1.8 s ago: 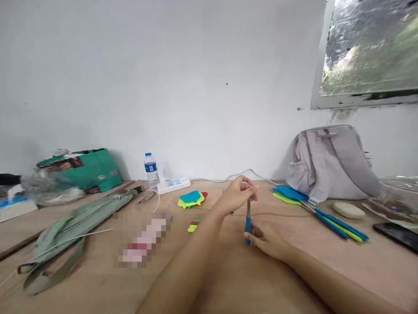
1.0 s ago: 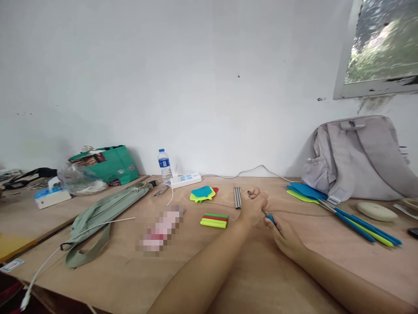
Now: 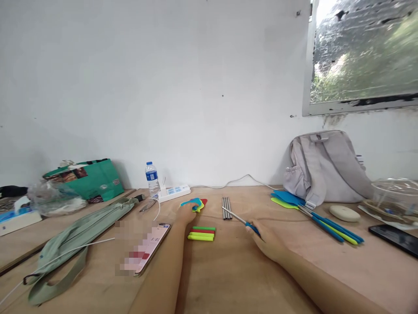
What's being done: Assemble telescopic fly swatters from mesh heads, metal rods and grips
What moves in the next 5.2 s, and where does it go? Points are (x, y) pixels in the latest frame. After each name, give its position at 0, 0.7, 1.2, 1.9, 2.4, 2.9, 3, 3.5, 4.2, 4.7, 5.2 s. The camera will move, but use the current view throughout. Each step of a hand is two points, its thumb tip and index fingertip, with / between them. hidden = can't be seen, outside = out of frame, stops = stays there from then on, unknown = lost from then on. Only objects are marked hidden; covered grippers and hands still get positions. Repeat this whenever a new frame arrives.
telescopic metal rod with blue grip: (247, 223) (256, 223) (254, 228) (256, 233) (256, 234) (256, 237) (256, 237) (255, 237) (251, 232) (252, 231) (258, 220)
blue mesh swatter head: (195, 202) (201, 208) (202, 224) (204, 236) (204, 237) (206, 236) (206, 236) (204, 233) (208, 235) (208, 240) (197, 221)
left hand: (193, 214)/(199, 207) (210, 209)/(215, 204) (224, 235)/(224, 231) (229, 254)/(227, 243) (230, 256)/(228, 246) (234, 256)/(232, 245) (233, 256)/(232, 244) (236, 246)/(232, 241) (237, 235)/(232, 236) (236, 235)/(231, 238) (222, 221)/(221, 225)
right hand: (249, 229)/(246, 229) (263, 231)/(257, 225) (255, 233)/(252, 230) (257, 235)/(257, 236) (258, 237)/(260, 239) (256, 238)/(256, 240) (255, 239)/(256, 240) (251, 238)/(253, 240) (253, 232)/(253, 233) (253, 232)/(254, 233) (267, 226)/(267, 223)

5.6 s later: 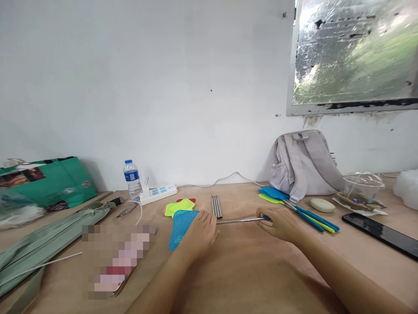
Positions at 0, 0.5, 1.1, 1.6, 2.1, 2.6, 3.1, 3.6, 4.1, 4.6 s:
telescopic metal rod with blue grip: (251, 219) (255, 211) (258, 214) (253, 220) (242, 224) (241, 222) (241, 213) (231, 222) (231, 217) (238, 216)
blue mesh swatter head: (185, 229) (201, 207) (207, 210) (212, 212) (193, 216) (193, 222) (174, 212) (155, 225) (125, 226) (105, 222)
left hand: (219, 230)/(215, 226) (200, 207)/(190, 193) (210, 213)/(203, 201) (214, 216)/(202, 199) (221, 223)/(222, 218) (222, 224)/(219, 219) (199, 214)/(203, 209) (223, 227)/(227, 222) (194, 221)/(197, 220) (175, 219)/(176, 222)
right hand: (261, 220)/(260, 220) (268, 214)/(269, 215) (262, 219)/(263, 218) (250, 227)/(250, 221) (238, 228)/(237, 226) (242, 225)/(238, 223) (254, 216)/(253, 215) (246, 226)/(243, 224) (267, 218)/(265, 218) (304, 215)/(297, 209)

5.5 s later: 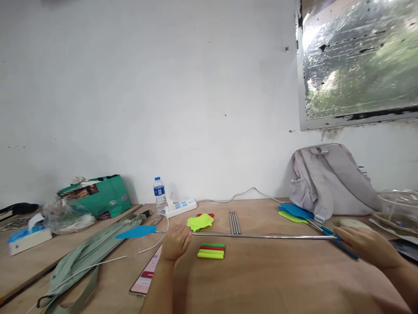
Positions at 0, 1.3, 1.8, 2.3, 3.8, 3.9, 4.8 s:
telescopic metal rod with blue grip: (260, 236) (278, 228) (277, 233) (271, 232) (274, 228) (272, 229) (267, 233)
blue mesh swatter head: (138, 232) (172, 216) (161, 227) (158, 229) hidden (158, 224) (183, 225)
left hand: (190, 231)/(190, 235) (169, 223)/(162, 226) (152, 222)/(149, 218) (153, 224)/(153, 226) unknown

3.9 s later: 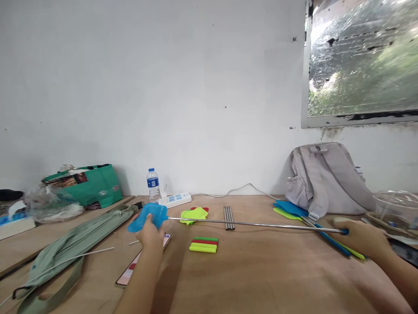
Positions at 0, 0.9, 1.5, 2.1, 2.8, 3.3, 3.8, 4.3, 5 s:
telescopic metal rod with blue grip: (266, 225) (261, 229) (260, 239) (265, 250) (261, 237) (283, 214) (310, 227) (310, 232) (315, 233)
blue mesh swatter head: (150, 216) (176, 218) (196, 223) (215, 224) (219, 217) (245, 195) (284, 205) (282, 209) (283, 209)
left hand: (157, 213)/(144, 213) (176, 214)/(171, 214) (195, 219)/(183, 217) (211, 222)/(202, 218) (217, 220)/(206, 210) (198, 217)/(195, 211) (191, 219)/(191, 217) (187, 220)/(189, 219) (203, 228)/(210, 225)
right hand: (320, 230)/(330, 236) (302, 237)/(309, 243) (277, 248)/(285, 256) (269, 261)/(277, 267) (272, 248)/(262, 244) (292, 223)/(282, 215) (317, 235)/(308, 225) (318, 239)/(312, 233) (241, 229)/(236, 229)

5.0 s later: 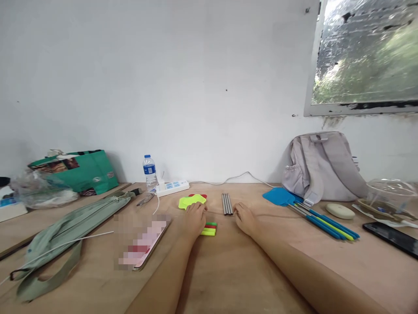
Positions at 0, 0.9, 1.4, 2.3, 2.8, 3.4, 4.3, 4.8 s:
neon yellow mesh swatter head: (193, 201) (195, 200) (196, 203) (215, 199) (221, 213) (227, 221) (228, 224) (232, 226)
telescopic metal rod: (231, 203) (231, 205) (236, 206) (257, 190) (261, 204) (261, 215) (262, 219) (264, 221)
left hand: (201, 214)/(208, 211) (190, 214)/(196, 202) (191, 212)/(197, 207) (204, 199)/(198, 195) (214, 203)/(212, 203) (220, 207)/(218, 208) (226, 214)/(223, 207) (231, 221)/(229, 214)
right hand: (239, 216)/(234, 215) (236, 217)/(231, 215) (240, 214)/(241, 211) (261, 195)/(259, 200) (263, 204)/(266, 212) (264, 217)/(270, 222) (265, 221)/(273, 222) (265, 222)/(272, 226)

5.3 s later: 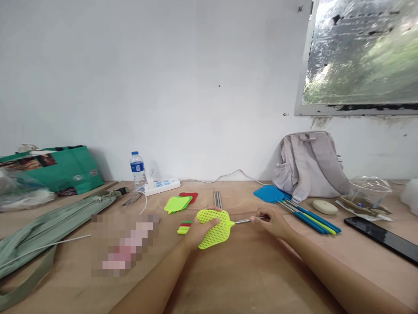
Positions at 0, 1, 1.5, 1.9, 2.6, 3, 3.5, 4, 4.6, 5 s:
neon yellow mesh swatter head: (214, 228) (205, 222) (197, 208) (187, 206) (195, 214) (217, 190) (230, 183) (268, 178) (286, 195) (285, 192)
telescopic metal rod: (251, 220) (256, 229) (248, 224) (242, 223) (243, 225) (247, 212) (251, 209) (251, 214) (249, 213) (247, 217)
neon yellow grip: (182, 233) (182, 233) (182, 233) (182, 233) (182, 233) (182, 233) (201, 234) (230, 241) (227, 225) (226, 230)
left hand: (221, 219)/(220, 212) (232, 229)/(238, 223) (219, 217)/(222, 215) (213, 216)/(211, 212) (217, 221)/(223, 219) (199, 214)/(203, 216) (199, 234)/(198, 233) (231, 244)/(229, 247) (231, 226)/(230, 230) (230, 230)/(227, 233)
right hand: (252, 218)/(258, 224) (241, 231)/(240, 228) (242, 227)/(237, 223) (241, 225)/(235, 221) (239, 228)/(236, 224) (249, 216)/(245, 214) (253, 213)/(250, 212) (254, 209)/(253, 208) (253, 211)/(254, 209) (251, 215)/(253, 212)

